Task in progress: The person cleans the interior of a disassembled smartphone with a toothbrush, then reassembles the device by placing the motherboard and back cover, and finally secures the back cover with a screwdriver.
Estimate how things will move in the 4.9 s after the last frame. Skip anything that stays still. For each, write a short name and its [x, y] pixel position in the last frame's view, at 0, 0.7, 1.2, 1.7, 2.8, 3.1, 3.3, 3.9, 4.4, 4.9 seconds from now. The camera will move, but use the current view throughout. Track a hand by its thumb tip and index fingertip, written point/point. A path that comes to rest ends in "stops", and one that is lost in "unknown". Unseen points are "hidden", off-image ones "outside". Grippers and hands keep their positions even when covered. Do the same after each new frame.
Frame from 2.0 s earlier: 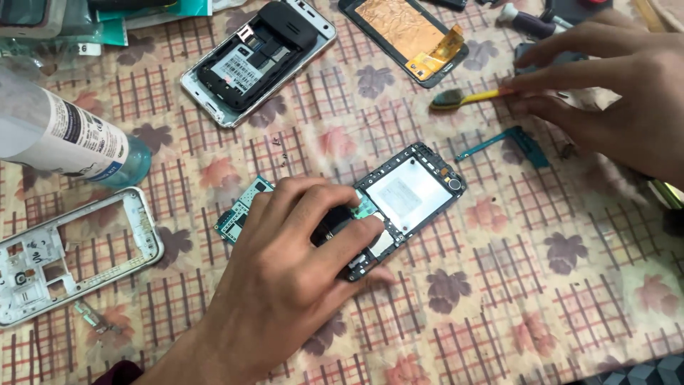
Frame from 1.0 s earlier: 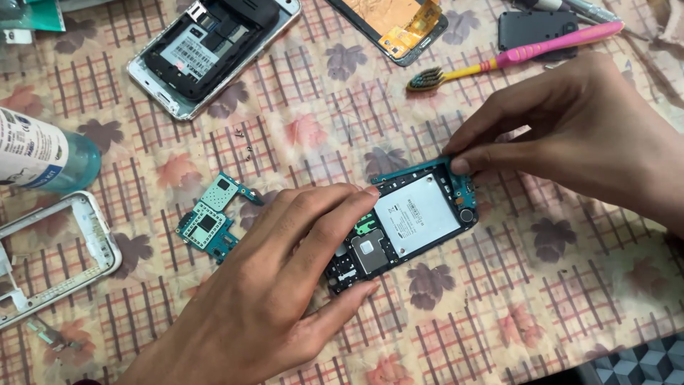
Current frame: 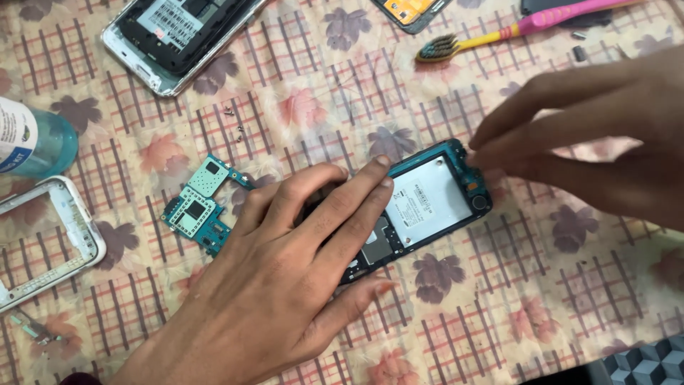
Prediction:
teal L-shaped circuit board: [449, 150] [455, 154] [457, 152] [458, 153] [470, 154] [474, 154] [475, 153] [474, 154] [462, 158] [469, 156]
left hand: [382, 294]/[375, 195] [377, 318]/[374, 203] [384, 320]/[377, 205] [383, 319]/[376, 203] [394, 323]/[380, 213] [395, 315]/[380, 207] [392, 316]/[383, 206] [392, 318]/[385, 208] [389, 320]/[374, 210] [394, 324]/[378, 209]
right hand: [496, 173]/[470, 168] [522, 201]/[488, 192] [517, 210]/[487, 198] [501, 202]/[490, 205] [540, 199]/[511, 197] [544, 204]/[513, 200] [546, 200]/[513, 198] [532, 203]/[499, 199] [520, 191]/[496, 195] [530, 201]/[497, 195]

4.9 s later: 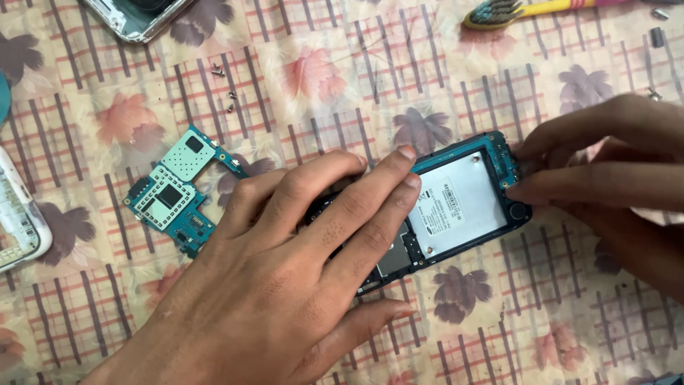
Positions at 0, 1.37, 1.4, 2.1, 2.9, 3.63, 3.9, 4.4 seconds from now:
black phone chassis: [430, 216] [411, 224] [409, 225] [398, 251] [418, 277] [403, 232] [547, 232] [481, 244]
teal L-shaped circuit board: [488, 143] [496, 159] [493, 159] [509, 203] [516, 218] [510, 161] [541, 161] [399, 207]
left hand: [399, 330]/[390, 199] [396, 264]/[380, 172] [389, 251]/[371, 168] [386, 261]/[401, 222] [406, 279]/[402, 229] [402, 249]/[422, 187] [468, 328]/[469, 256] [390, 238]/[407, 170]
right hand: [550, 199]/[516, 190] [523, 210]/[505, 177] [522, 213]/[505, 179] [516, 244]/[491, 232] [515, 251]/[487, 235] [524, 210]/[504, 161] [582, 150]/[559, 102] [498, 234]/[480, 119]

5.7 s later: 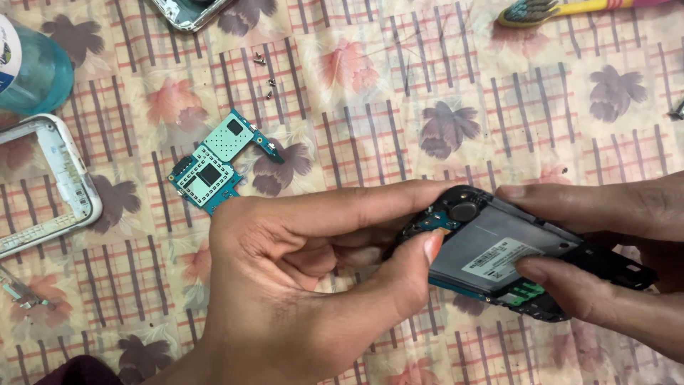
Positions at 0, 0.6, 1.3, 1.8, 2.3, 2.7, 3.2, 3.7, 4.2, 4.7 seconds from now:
black phone chassis: [513, 257] [516, 222] [498, 197] [452, 219] [454, 220] [460, 220] [456, 216] [449, 218] [454, 220] [448, 220]
teal L-shaped circuit board: [423, 227] [420, 237] [560, 136] [484, 178] [494, 163] [493, 164] [506, 158] [521, 157] stops
teal motherboard with silver shields: [218, 168] [218, 168] [218, 168] [218, 168] [218, 168] [245, 165] [423, 223] [437, 210] [407, 225] [387, 248]
left hand: [427, 257]/[440, 193] [407, 214]/[421, 151] [467, 299]/[455, 147] [443, 293]/[433, 168] [449, 291]/[417, 131] [270, 206]/[213, 104] [366, 240]/[378, 211] [377, 244]/[400, 204] [414, 308]/[416, 192] [401, 272]/[400, 254]
right hand: [533, 273]/[520, 202] [540, 205]/[537, 152] [518, 263]/[524, 164] [514, 208]/[512, 168] [508, 192]/[490, 149] [531, 212]/[521, 170] [543, 208]/[533, 171] [520, 262]/[518, 190] [533, 251]/[530, 187] [509, 309]/[500, 238]

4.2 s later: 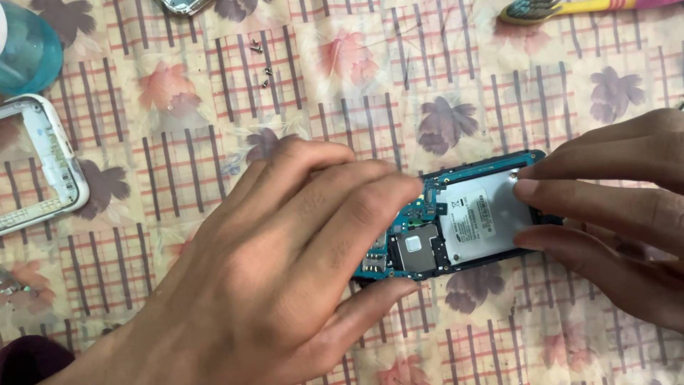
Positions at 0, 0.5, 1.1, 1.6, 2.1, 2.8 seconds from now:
teal L-shaped circuit board: [524, 160] [522, 160] [526, 164] [524, 161] [452, 179] [455, 177]
teal motherboard with silver shields: [404, 222] [382, 244] [433, 242] [422, 222] [408, 224] [422, 227]
left hand: [408, 306]/[414, 189] [396, 269]/[395, 251] [372, 229]/[437, 207] [436, 348]/[444, 157] [401, 302]/[403, 217] [426, 310]/[418, 222]
right hand: [529, 253]/[528, 189] [503, 310]/[496, 239] [484, 308]/[472, 253] [451, 311]/[449, 255] [460, 293]/[477, 176] [458, 293]/[464, 212]

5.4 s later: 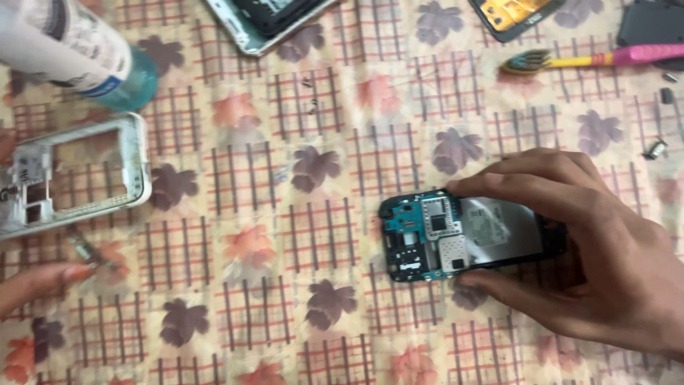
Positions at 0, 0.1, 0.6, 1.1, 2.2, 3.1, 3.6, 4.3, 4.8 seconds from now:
black phone chassis: [472, 232] [472, 232] [471, 229] [471, 229] [476, 225] [456, 276] [440, 118] [450, 186] [433, 190]
teal L-shaped circuit board: hidden hidden [549, 193] hidden [544, 180] [530, 232] hidden hidden hidden
teal motherboard with silver shields: [433, 227] [433, 227] [506, 206] [387, 134] [390, 147] [366, 126] [403, 187] hidden hidden
white phone back frame: hidden [78, 196] [336, 173] [422, 142] [426, 144] [408, 123] [444, 190] [447, 187] [434, 192]
right hand: [476, 280]/[491, 174] [480, 280]/[494, 178] [520, 245]/[512, 152] [441, 185]/[460, 45] [531, 233]/[524, 164] [541, 260]/[506, 224] [591, 175]/[584, 143] [557, 242]/[527, 216] [540, 261]/[505, 220]

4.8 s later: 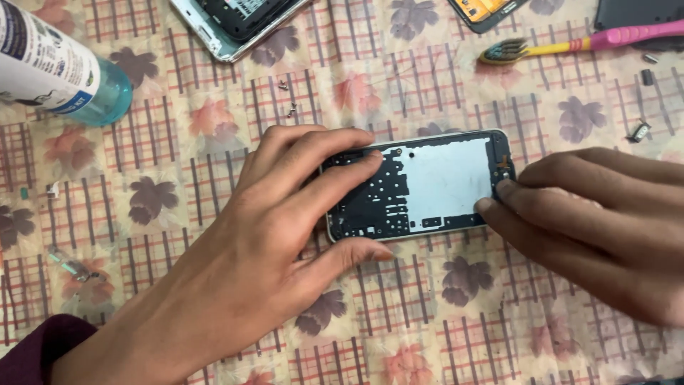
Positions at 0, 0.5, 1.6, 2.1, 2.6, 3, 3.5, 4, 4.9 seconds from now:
black phone chassis: [419, 186] [410, 179] [437, 186] [430, 200] [445, 189] [424, 152] [433, 187] [449, 222] [440, 228]
white phone back frame: [419, 188] [407, 171] [439, 172] [432, 187] [447, 176] [424, 144] [433, 178] [450, 211] [427, 227]
left hand: [379, 256]/[374, 171] [374, 232]/[371, 119] [357, 221]/[375, 179] [322, 184]/[334, 181] [357, 210]/[362, 173] [347, 185]/[351, 156] [366, 205]/[344, 191] [416, 234]/[410, 221] [412, 296]/[408, 190]
right hand: [532, 251]/[495, 212] [517, 173]/[500, 108] [526, 160]/[517, 151] [520, 203]/[510, 179] [531, 166]/[532, 171] [509, 174]/[500, 158] [507, 194]/[507, 183] [507, 231]/[502, 220] [581, 147]/[558, 79]

